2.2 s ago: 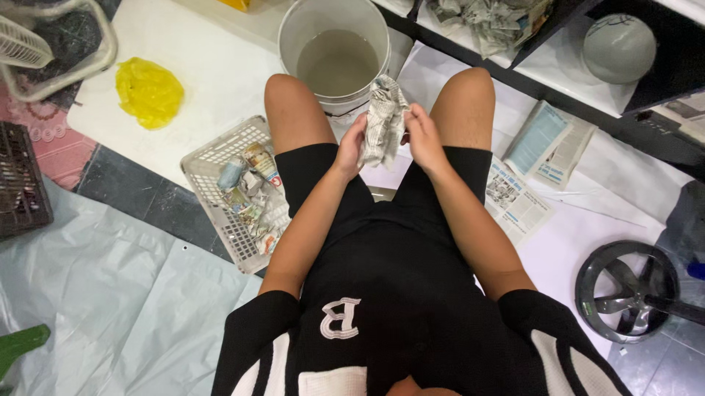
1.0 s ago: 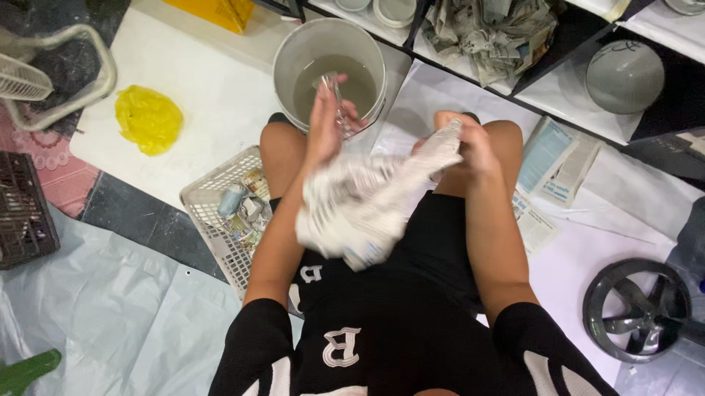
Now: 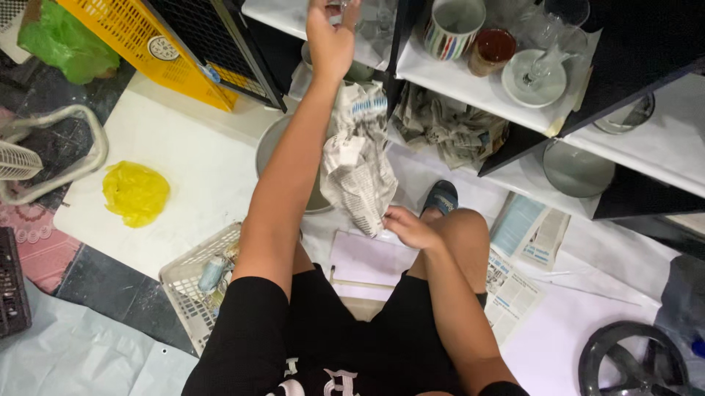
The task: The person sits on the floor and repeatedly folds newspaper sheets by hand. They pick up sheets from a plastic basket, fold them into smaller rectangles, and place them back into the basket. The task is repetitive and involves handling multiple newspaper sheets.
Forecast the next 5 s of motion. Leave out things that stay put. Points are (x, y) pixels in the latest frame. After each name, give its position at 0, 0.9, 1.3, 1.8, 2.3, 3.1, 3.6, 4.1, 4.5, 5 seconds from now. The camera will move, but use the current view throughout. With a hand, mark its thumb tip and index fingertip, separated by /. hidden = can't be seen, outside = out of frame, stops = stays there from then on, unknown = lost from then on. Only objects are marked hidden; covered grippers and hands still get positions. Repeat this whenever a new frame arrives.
newspaper sheet with blue headline: (358, 160) (329, 183) (328, 170) (342, 213) (327, 197) (325, 162) (344, 174) (354, 167) (336, 185) (329, 189)
left hand: (357, 4)/outside (273, 119)/(280, 104) (286, 181)/(287, 181) (321, 213)/(319, 203) (277, 187)/(279, 181) (304, 197)/(305, 195) (311, 204)/(315, 202) (309, 199)/(313, 194) (307, 196)/(310, 191) (302, 196)/(300, 187)
right hand: (383, 222)/(370, 215) (391, 192)/(381, 188) (403, 180)/(395, 178) (355, 201)/(364, 179) (363, 185)/(363, 180) (364, 183)/(363, 174) (376, 171)/(371, 171) (380, 160)/(378, 156) (361, 181)/(360, 179) (361, 184)/(361, 182)

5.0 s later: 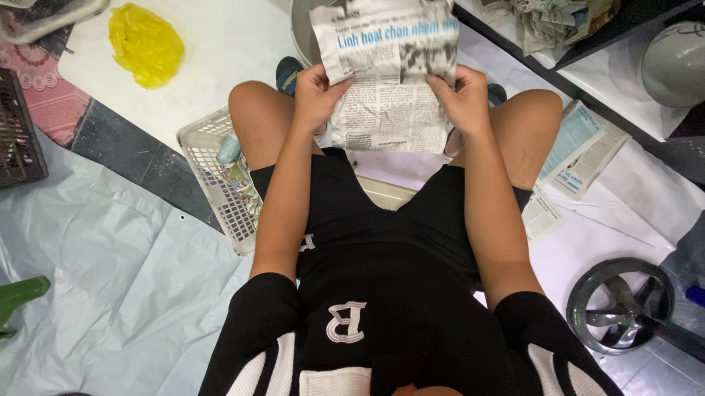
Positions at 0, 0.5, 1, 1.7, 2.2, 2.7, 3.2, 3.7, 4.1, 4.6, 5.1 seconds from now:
newspaper sheet with blue headline: (388, 77) (392, 109) (388, 108) (391, 121) (398, 111) (389, 122) (399, 92) (390, 80) (392, 84) (395, 107) (393, 117)
left hand: (352, 80)/(351, 68) (332, 100)/(345, 102) (330, 93)/(345, 88) (387, 103)/(384, 96) (362, 90)/(350, 90) (385, 123)/(382, 114) (381, 93)/(379, 88) (372, 87)/(373, 84) (365, 91)/(368, 83) (352, 96)/(363, 98) (385, 102)/(380, 94)
right hand: (429, 78)/(429, 74) (438, 85)/(436, 83) (425, 83)/(444, 48) (407, 92)/(407, 89) (445, 71)/(443, 67) (410, 120)/(416, 104) (411, 91)/(439, 52) (409, 94)/(409, 87) (417, 87)/(416, 79) (438, 86)/(420, 95) (398, 99)/(402, 75)

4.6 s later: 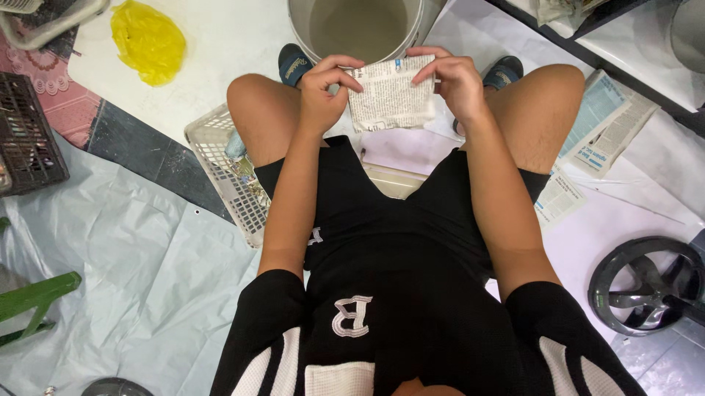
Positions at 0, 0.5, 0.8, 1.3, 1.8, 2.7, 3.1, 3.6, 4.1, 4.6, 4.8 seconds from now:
newspaper sheet with blue headline: (392, 93) (391, 104) (391, 102) (394, 100) (393, 86) (390, 88) (388, 90) (385, 97) (393, 94) (391, 79) (391, 82)
left hand: (347, 85)/(359, 87) (381, 89)/(376, 81) (375, 86)/(373, 79) (370, 89)/(367, 84) (375, 88)/(372, 81) (357, 83)/(367, 87) (356, 86)/(371, 80) (377, 83)/(376, 77) (381, 87)/(379, 87) (379, 82)/(376, 78) (375, 86)/(375, 77)
right hand: (438, 68)/(418, 80) (395, 85)/(399, 59) (406, 70)/(410, 69) (410, 68)/(412, 64) (402, 76)/(421, 39) (411, 76)/(411, 77) (399, 83)/(413, 54) (385, 92)/(388, 80) (403, 71)/(405, 69) (397, 79)/(403, 66) (398, 83)/(397, 72)

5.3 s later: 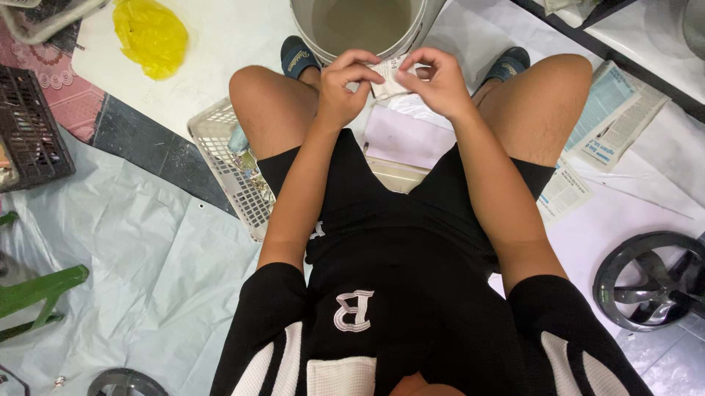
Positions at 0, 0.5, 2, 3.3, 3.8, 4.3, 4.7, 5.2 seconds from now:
newspaper sheet with blue headline: (390, 78) (392, 79) (391, 86) (537, 28) hidden hidden hidden hidden
left hand: (366, 80)/(381, 77) (387, 79)/(383, 72) (376, 83)/(384, 76) (470, 90)/(471, 44) (497, 94)/(504, 49) (491, 87)/(499, 55) (395, 89)/(395, 61) (240, 176)/(235, 168)
right hand: (403, 74)/(406, 67) (399, 73)/(399, 56) (405, 79)/(399, 74) (545, 26)/(558, 10) unknown

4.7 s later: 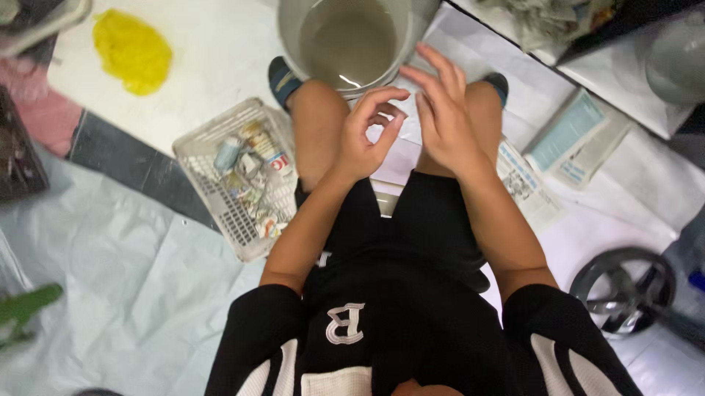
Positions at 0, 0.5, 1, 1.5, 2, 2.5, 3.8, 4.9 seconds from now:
newspaper sheet with yellow and red print: (266, 147) (266, 147) (266, 147) (267, 152) (270, 152) (229, 192) (312, 272) (335, 208)
left hand: (399, 120)/(401, 95) (234, 190)/(230, 181) (271, 183)/(265, 179) (291, 170)/(267, 168) (288, 164)/(281, 164) (241, 213)/(248, 191) (296, 288)/(309, 266) (326, 245)/(328, 196)
right hand: (418, 99)/(405, 73) (254, 261)/(254, 261) (234, 253)/(239, 259) (247, 220)/(248, 231) (247, 212)/(247, 226) (261, 226)/(258, 229) (347, 304)/(339, 276) (345, 218)/(349, 194)

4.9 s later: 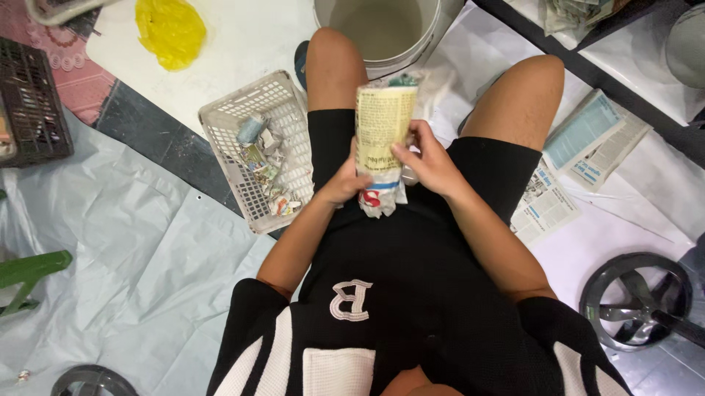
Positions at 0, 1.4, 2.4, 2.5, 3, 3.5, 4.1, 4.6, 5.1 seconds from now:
newspaper sheet with yellow and red print: (383, 141) (376, 151) (380, 162) (378, 150) (373, 143) (344, 157) (344, 149) (352, 147) (378, 87)
tall clear drinking glass: hidden (385, 171) (387, 178) (385, 173) (361, 181) (250, 153) (310, 154) (310, 157) (293, 153)
left hand: (373, 176)/(374, 132) (372, 144)/(396, 143) (328, 132)/(341, 123) (315, 141)/(316, 130) (373, 201)/(360, 142) (276, 164)/(238, 137) (323, 163)/(298, 143) (323, 164)/(295, 145) (367, 168)/(337, 126)
right hand: (396, 147)/(399, 126) (396, 159)/(422, 136) (408, 168)/(425, 145) (401, 155)/(430, 146) (378, 195)/(385, 151) (379, 122)/(380, 112) (381, 133)/(369, 122) (391, 116)/(388, 108) (457, 45)/(469, 36)

